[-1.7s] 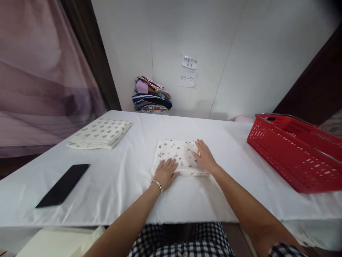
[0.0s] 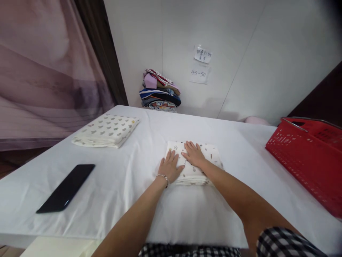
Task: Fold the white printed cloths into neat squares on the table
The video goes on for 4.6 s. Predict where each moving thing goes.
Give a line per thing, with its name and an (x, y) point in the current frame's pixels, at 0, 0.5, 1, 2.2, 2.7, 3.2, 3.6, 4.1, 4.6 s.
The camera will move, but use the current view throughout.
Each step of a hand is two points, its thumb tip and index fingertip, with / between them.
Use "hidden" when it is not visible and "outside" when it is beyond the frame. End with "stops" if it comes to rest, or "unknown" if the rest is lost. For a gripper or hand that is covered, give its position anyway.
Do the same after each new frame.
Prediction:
folded white cloth with small colorful prints: (194, 163) (196, 163) hidden (202, 154) (204, 156) stops
left hand: (183, 165)/(178, 155) (183, 166)/(178, 155) (179, 160)/(179, 155) (177, 158)/(180, 157) (178, 160)/(180, 156) (178, 161)/(179, 156) (178, 158)/(180, 156) (181, 162)/(180, 160) (180, 163)/(180, 160)
right hand: (182, 153)/(184, 144) (198, 148)/(201, 144) unknown

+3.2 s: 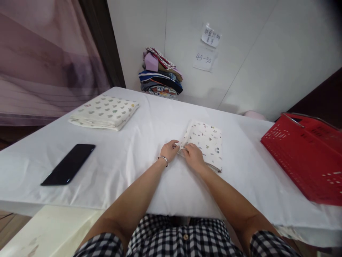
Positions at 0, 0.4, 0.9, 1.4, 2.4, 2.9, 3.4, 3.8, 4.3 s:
right hand: (184, 149)/(183, 151) (183, 151)/(182, 152) (193, 139)/(187, 137) (189, 136)/(186, 138) (191, 131)/(186, 131) (191, 127)/(189, 128) (191, 124)/(193, 122) (188, 126)/(190, 123) (188, 146)/(188, 139)

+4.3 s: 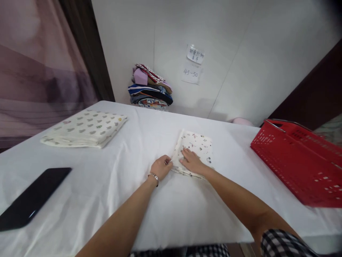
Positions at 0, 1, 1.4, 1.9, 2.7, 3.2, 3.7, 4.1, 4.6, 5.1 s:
folded white cloth with small colorful prints: (192, 152) (196, 159) (200, 164) stops
left hand: (170, 163)/(171, 162) (175, 172)/(175, 168) (179, 180)/(176, 172) (177, 186)/(183, 173) (197, 186)/(198, 180) (194, 182)/(197, 177) (193, 183)/(196, 180) (197, 185)/(196, 181) (193, 182)/(196, 177) (193, 182)/(197, 179)
right hand: (180, 159)/(180, 151) (215, 183)/(210, 173) (221, 189)/(218, 177) (222, 187)/(216, 177) (213, 186)/(209, 181) (215, 185)/(207, 179) (214, 184)/(207, 180) (212, 187)/(207, 182) (216, 184)/(209, 178) (216, 185)/(209, 180)

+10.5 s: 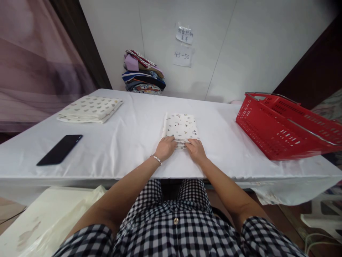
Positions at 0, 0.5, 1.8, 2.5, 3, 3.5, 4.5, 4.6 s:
left hand: (176, 145)/(176, 146) (175, 144)/(176, 145) (174, 147)/(178, 145) (178, 148)/(177, 146) (185, 147)/(185, 145) (169, 147)/(174, 144) (164, 138)/(159, 135) (164, 137)/(159, 136)
right hand: (186, 146)/(184, 146) (187, 147)/(183, 148) (184, 149)/(181, 148) (199, 151)/(197, 150) (201, 151)/(199, 146) (188, 154)/(186, 144) (190, 148)/(189, 142) (195, 143)/(194, 139)

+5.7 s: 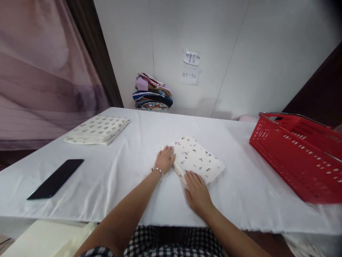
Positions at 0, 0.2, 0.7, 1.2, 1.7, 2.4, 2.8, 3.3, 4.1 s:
folded white cloth with small colorful prints: (193, 161) (195, 160) (194, 160) (193, 161) (192, 160) (191, 161) (193, 161) (193, 160) (177, 157)
left hand: (174, 155)/(175, 150) (172, 154)/(174, 150) (169, 151)/(167, 146) (169, 151)/(167, 146) (170, 150)/(167, 145) (166, 148)/(165, 143) (171, 152)/(169, 147) (169, 151)/(166, 146) (156, 162)/(150, 158)
right hand: (187, 189)/(183, 176) (189, 189)/(182, 175) (190, 189)/(183, 176) (190, 189)/(183, 175) (190, 188)/(183, 175) (192, 188)/(185, 176) (207, 190)/(198, 180) (203, 187)/(196, 177) (202, 175)/(196, 166)

